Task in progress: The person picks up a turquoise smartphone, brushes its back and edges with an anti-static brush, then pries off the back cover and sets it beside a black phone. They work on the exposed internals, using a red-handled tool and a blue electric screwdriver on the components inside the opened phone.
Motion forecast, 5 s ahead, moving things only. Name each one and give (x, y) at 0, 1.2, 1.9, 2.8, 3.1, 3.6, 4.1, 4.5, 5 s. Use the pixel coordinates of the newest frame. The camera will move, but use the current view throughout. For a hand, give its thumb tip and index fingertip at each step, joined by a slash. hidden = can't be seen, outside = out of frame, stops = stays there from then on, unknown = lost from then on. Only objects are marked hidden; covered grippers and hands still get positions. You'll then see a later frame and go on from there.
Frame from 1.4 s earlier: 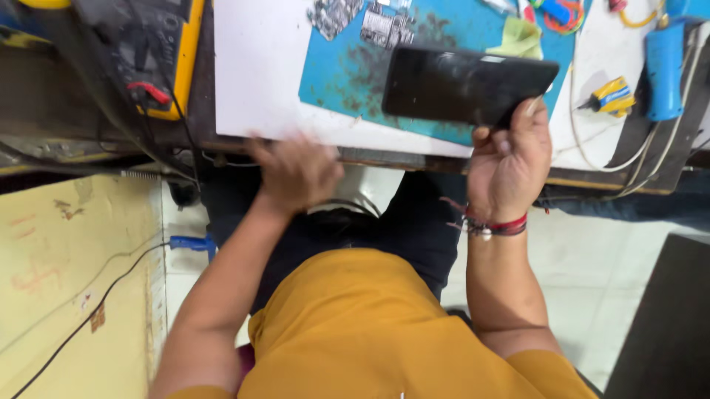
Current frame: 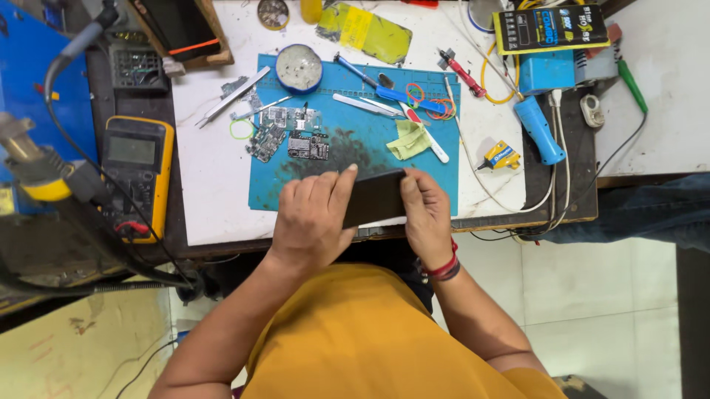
turquoise smartphone: (364, 199) (357, 180) (361, 156) (321, 155) (327, 165) (339, 181) (348, 168) (341, 174) (344, 173)
black phone case: (366, 202) (362, 182) (383, 151) (437, 31) stops
blue utility knife: (409, 100) (409, 100) (409, 100) (405, 90) (406, 96) (469, 82) (432, 147) (431, 162) (429, 174)
left hand: (354, 224)/(352, 164) (355, 200)/(349, 143) (377, 191)/(361, 119) (318, 128)/(337, 124) (324, 138)/(340, 132) (353, 157)/(353, 141) (367, 189)/(355, 136) (345, 177)/(321, 121) (360, 198)/(343, 146)
right hand: (410, 184)/(393, 177) (395, 161)/(391, 132) (383, 167)/(393, 128) (411, 109)/(413, 94) (408, 110)/(407, 92) (453, 75)/(457, 67) (407, 135)/(409, 128) (413, 139)/(415, 125) (393, 156)/(395, 148)

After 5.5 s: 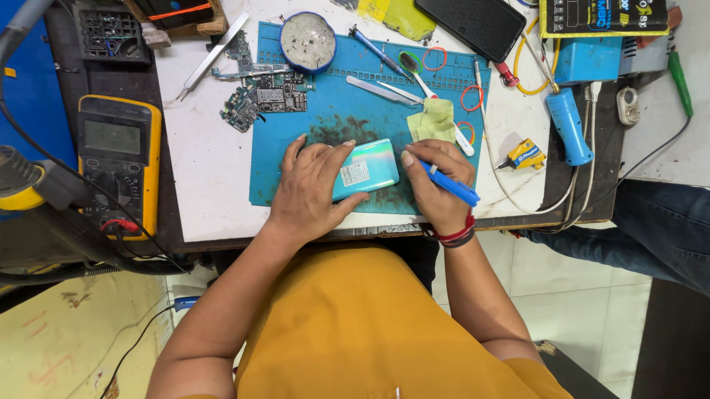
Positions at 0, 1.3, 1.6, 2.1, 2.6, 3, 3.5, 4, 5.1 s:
turquoise smartphone: (347, 173) (347, 173) (348, 173) (346, 172) (347, 173) (344, 174) (336, 152) (339, 160) (339, 158)
blue utility knife: (445, 182) (425, 190) (438, 180) (453, 142) (458, 128) (463, 144) (462, 159) (455, 174) (436, 185)
left hand: (365, 198)/(349, 142) (365, 198)/(350, 145) (363, 198)/(349, 150) (363, 197)/(348, 153) (365, 202)/(351, 147) (363, 204)/(348, 148) (356, 180)/(327, 134) (360, 190)/(336, 144) (359, 188)/(342, 133)
right hand: (407, 154)/(411, 145) (400, 159)/(400, 146) (404, 158)/(402, 147) (411, 147)/(405, 139) (416, 143)/(405, 140) (422, 154)/(410, 150) (416, 170)/(406, 165) (410, 150)/(407, 135) (399, 154)/(399, 140)

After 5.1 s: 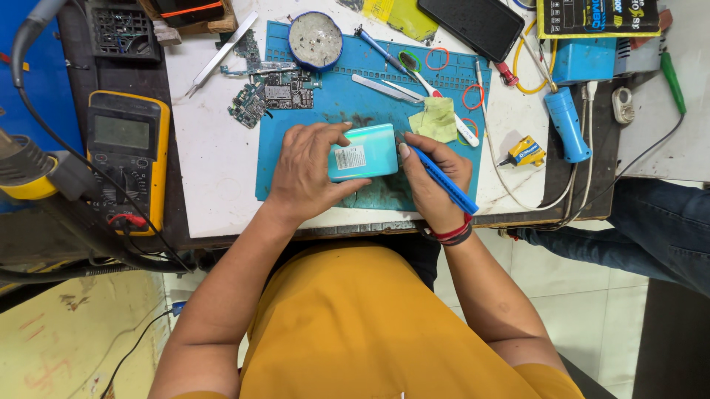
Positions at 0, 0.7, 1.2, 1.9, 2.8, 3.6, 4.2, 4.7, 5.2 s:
turquoise smartphone: (345, 154) (345, 159) (347, 165) (355, 169) (354, 172) (349, 177) (355, 180) (351, 168) (348, 162)
blue utility knife: (442, 180) (465, 156) (467, 163) (472, 165) (468, 172) (486, 160) (488, 151) (489, 146) (428, 151)
left hand: (365, 185)/(349, 129) (364, 185)/(349, 134) (364, 184)/(358, 137) (369, 182)/(369, 140) (382, 197)/(387, 143) (368, 204)/(380, 143) (369, 211)/(389, 150) (367, 197)/(382, 134) (383, 179)/(377, 122)
right hand: (404, 151)/(404, 137) (417, 144)/(410, 132) (413, 155)/(407, 144) (413, 158)/(409, 151) (415, 171)/(414, 146) (379, 209)/(401, 162) (388, 210)/(414, 169) (394, 191)/(409, 158) (412, 156)/(410, 138)

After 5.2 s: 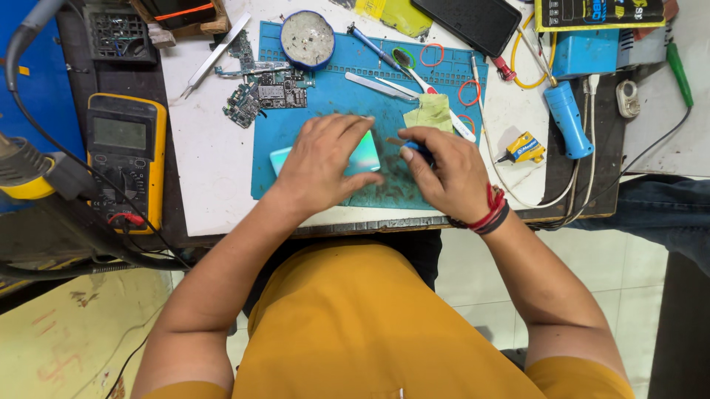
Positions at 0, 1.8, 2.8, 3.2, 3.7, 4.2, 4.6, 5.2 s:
turquoise smartphone: (342, 160) (333, 210) (345, 225) (346, 226) (346, 226) (347, 226) stops
blue utility knife: (417, 149) (443, 130) stops
yellow ESD anti-static plastic package: (384, 10) outside (410, 141) (408, 145) (412, 156) (413, 159) (405, 158) (413, 195)
left hand: (377, 176)/(369, 120) (343, 196)/(359, 176) (327, 170)/(376, 186) (328, 170)/(376, 188) (329, 171)/(375, 190) (330, 171)/(375, 190) (335, 174)/(378, 192) (332, 176)/(379, 198)
right hand: (405, 154)/(403, 135) outside (376, 176)/(375, 161) (375, 178)/(373, 168) (381, 181)/(380, 165) (380, 179)/(379, 166) (380, 182)/(376, 166) (385, 194)/(388, 181)

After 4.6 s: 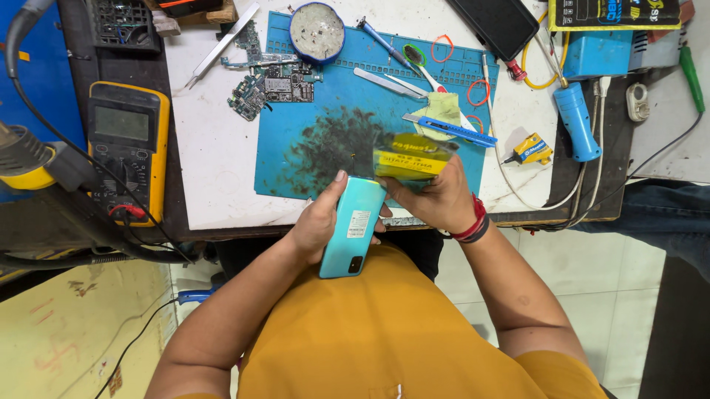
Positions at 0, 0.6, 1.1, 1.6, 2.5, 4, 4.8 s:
yellow ESD anti-static plastic package: (413, 157) (420, 194) (407, 237) (385, 248) (497, 164) (431, 224) (436, 220)
left hand: (341, 171)/(383, 191) (338, 174)/(384, 196) (342, 177)/(383, 195) (342, 182)/(384, 199) (324, 180)/(387, 201) (342, 169)/(386, 192) (346, 167)/(388, 193)
right hand: (387, 181)/(383, 164) (391, 193)/(395, 180) (388, 198)/(392, 186) (375, 207)/(378, 188) (423, 175)/(427, 147) (387, 197)/(393, 176) (391, 190)/(398, 172)

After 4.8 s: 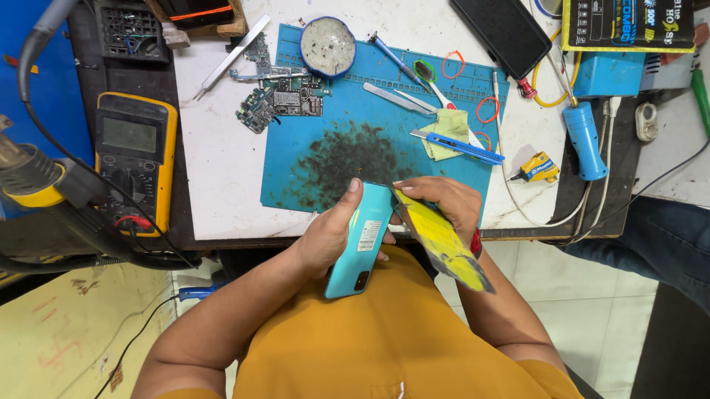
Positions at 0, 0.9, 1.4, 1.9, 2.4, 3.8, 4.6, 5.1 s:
turquoise smartphone: (361, 241) (363, 245) (354, 197) (357, 166) (345, 165) (359, 166) (360, 169) (392, 167)
blue utility knife: (460, 147) (460, 147) (460, 147) (465, 151) (409, 202) (439, 191) (457, 142) (500, 171)
yellow ESD anti-static plastic package: (443, 242) (419, 251) (483, 80) (475, 50) stops
left hand: (353, 182)/(393, 206) (364, 190)/(397, 217) (389, 195)/(385, 182) (376, 189)/(370, 137) (364, 193)/(365, 190) (378, 192)/(355, 130) (382, 196)/(368, 132) (409, 190)/(401, 145)
right hand: (397, 207)/(405, 191) (394, 217)/(397, 192) (434, 131)/(453, 93) (457, 151)/(467, 142) (412, 211)/(415, 190) (407, 162)/(412, 152) (430, 142)/(420, 140) (445, 170)/(437, 159)

